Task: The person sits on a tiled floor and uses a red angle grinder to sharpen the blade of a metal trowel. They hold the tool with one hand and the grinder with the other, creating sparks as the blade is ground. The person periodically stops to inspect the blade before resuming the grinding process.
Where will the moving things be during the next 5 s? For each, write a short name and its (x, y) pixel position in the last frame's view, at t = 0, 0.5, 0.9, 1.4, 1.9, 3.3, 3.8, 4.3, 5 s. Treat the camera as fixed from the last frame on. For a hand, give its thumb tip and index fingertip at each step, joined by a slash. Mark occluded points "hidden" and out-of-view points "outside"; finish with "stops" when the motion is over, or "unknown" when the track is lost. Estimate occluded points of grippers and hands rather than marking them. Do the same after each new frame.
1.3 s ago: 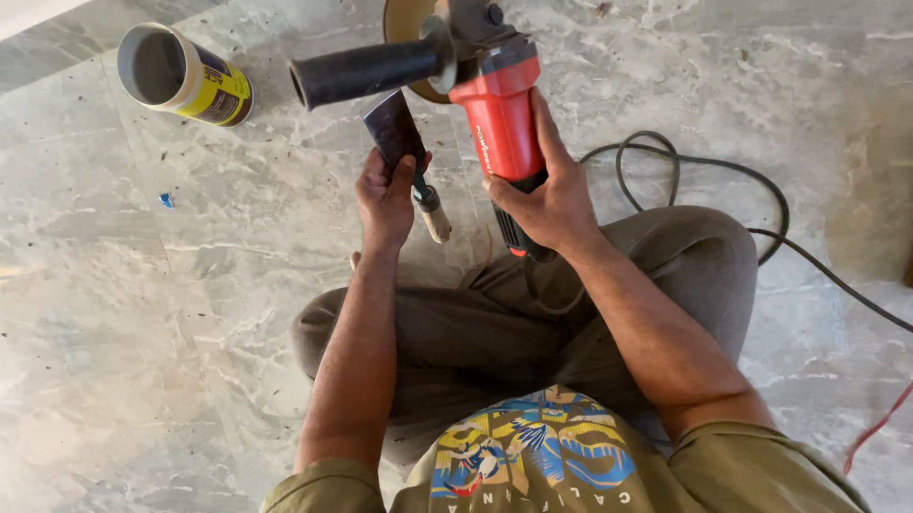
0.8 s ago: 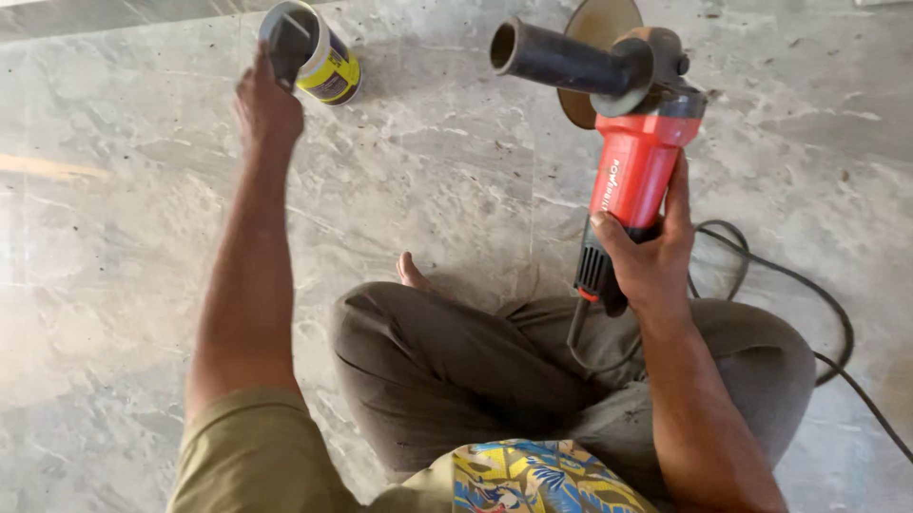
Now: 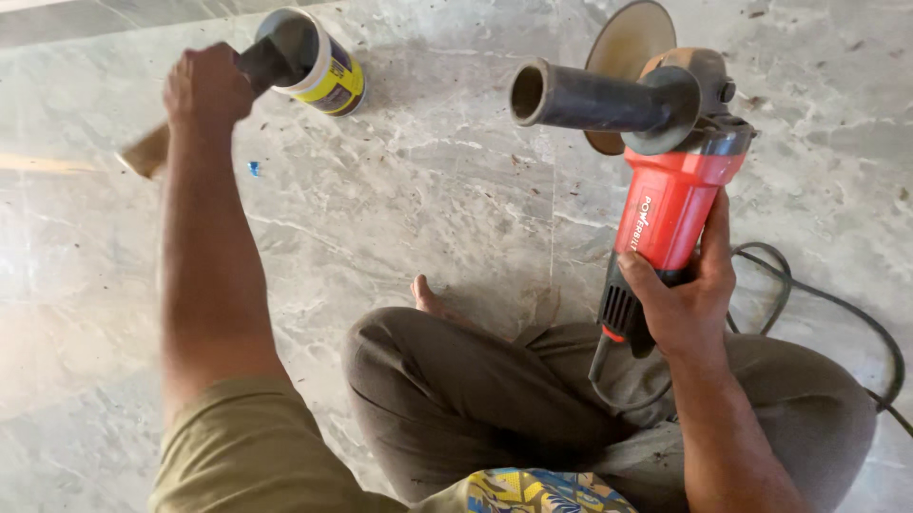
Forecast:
red angle grinder: (671, 202) (696, 184) (719, 180) (620, 159) (583, 204) (630, 163) (643, 178) (602, 202) (788, 127)
metal trowel with wooden handle: (214, 94) (395, 191) (392, 181) stops
black power cord with plug: (849, 306) (849, 306) (849, 306) (849, 306) (849, 306) (849, 306) (849, 306) (898, 312) outside
left hand: (241, 83)/(235, 72) (397, 150)/(389, 149) (576, 341)/(584, 261) (539, 292)/(529, 263) (564, 303)/(574, 236) (636, 243)/(592, 160) (634, 262)/(602, 182) (611, 276)/(587, 195) (734, 189)/(761, 100)
right hand: (627, 249)/(700, 183) (699, 236)/(639, 213) (707, 232)/(685, 182) (594, 210)/(643, 151) (546, 268)/(579, 192) unknown

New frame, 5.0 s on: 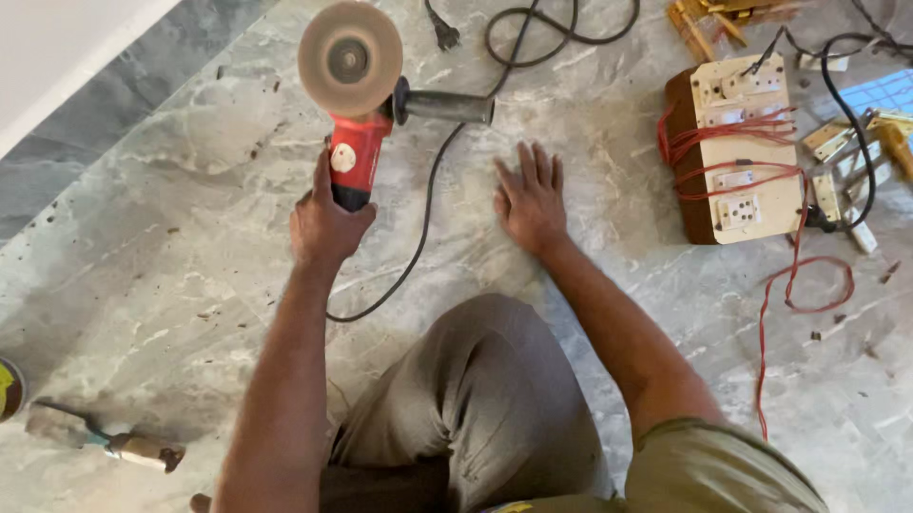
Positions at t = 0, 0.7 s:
red angle grinder: (355, 147) (385, 87)
left hand: (371, 209)/(319, 145) (397, 157)/(343, 89)
right hand: (500, 185)/(499, 155) (496, 211)/(500, 185)

